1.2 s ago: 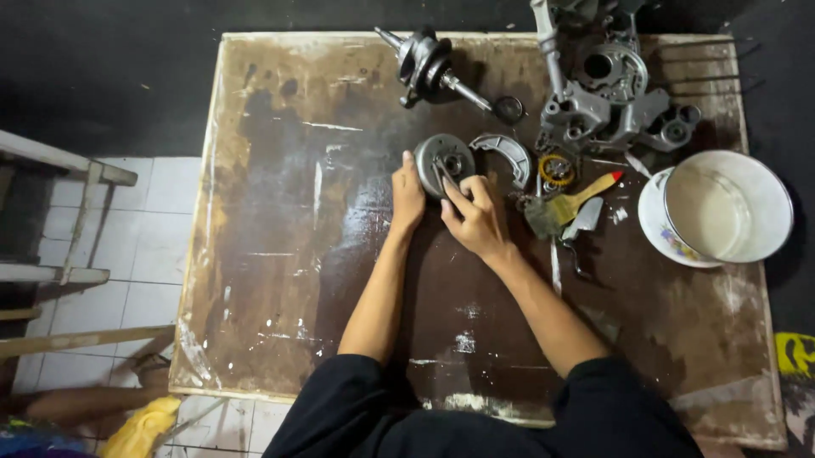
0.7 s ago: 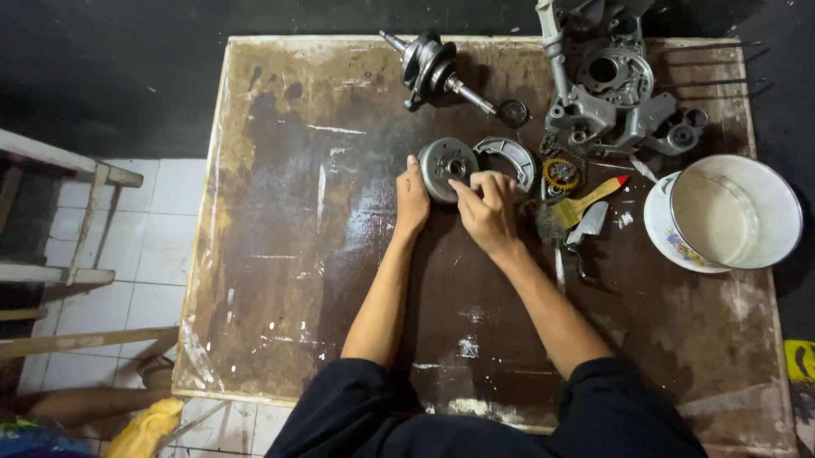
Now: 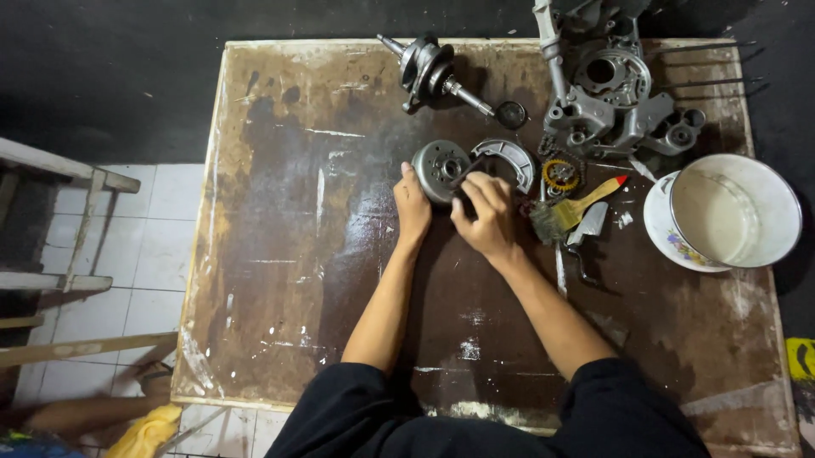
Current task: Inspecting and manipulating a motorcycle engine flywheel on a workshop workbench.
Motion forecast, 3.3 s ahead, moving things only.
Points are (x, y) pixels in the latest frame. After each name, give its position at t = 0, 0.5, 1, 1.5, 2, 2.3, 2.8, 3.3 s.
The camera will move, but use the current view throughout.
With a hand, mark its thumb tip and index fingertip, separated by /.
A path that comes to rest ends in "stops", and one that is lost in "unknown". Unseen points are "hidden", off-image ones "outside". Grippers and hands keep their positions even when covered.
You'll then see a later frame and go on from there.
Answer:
right hand: (457, 199)/(462, 181) (445, 214)/(447, 197) (452, 213)/(456, 196) (458, 204)/(464, 189) (461, 200)/(467, 185) stops

